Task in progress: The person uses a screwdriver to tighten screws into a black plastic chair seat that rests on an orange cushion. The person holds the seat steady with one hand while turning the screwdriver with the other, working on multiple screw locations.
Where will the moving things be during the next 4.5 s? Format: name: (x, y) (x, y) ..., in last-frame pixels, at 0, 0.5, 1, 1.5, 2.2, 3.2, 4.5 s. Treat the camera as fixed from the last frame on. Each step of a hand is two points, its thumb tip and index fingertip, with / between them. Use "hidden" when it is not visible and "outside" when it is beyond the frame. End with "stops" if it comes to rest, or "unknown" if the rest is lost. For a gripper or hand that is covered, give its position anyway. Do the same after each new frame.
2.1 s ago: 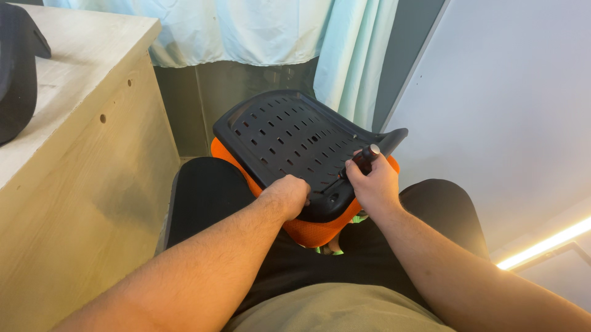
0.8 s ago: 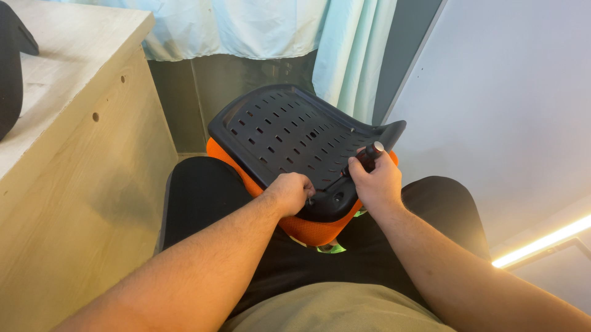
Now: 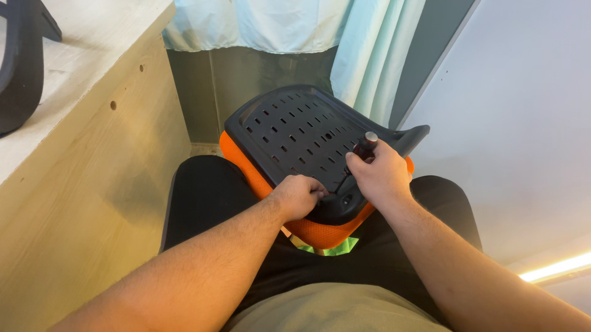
screwdriver with dark red and black handle: (356, 157) (367, 157) (354, 153) (345, 156) (333, 156) stops
left hand: (321, 194)/(324, 195) (325, 202)/(322, 202) (323, 200)/(326, 201) (327, 204)/(320, 201) (323, 203)/(319, 199) (322, 201)/(317, 199) (320, 206)/(310, 199)
right hand: (351, 156)/(359, 155) (361, 150)/(373, 137) (353, 150)/(370, 114) (344, 154)/(356, 114) (341, 140)/(338, 111) (341, 135)/(336, 107) (343, 134)/(336, 108)

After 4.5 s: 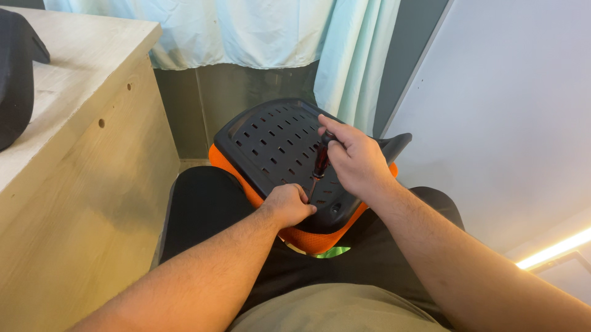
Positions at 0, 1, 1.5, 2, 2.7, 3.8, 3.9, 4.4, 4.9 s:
left hand: (312, 211)/(302, 205) (311, 218)/(301, 213) (319, 212)/(314, 208) (319, 210)/(311, 206) (322, 210)/(313, 208) (320, 210)/(313, 207) (319, 208)/(315, 208) (317, 208)/(317, 206) (332, 172)/(329, 166)
right hand: (328, 140)/(320, 115) (329, 144)/(321, 116) (326, 145)/(312, 118) (329, 141)/(320, 114) (328, 139)/(320, 122) (331, 143)/(322, 116) (327, 148)/(324, 123) (330, 140)/(322, 124) (341, 136)/(330, 122)

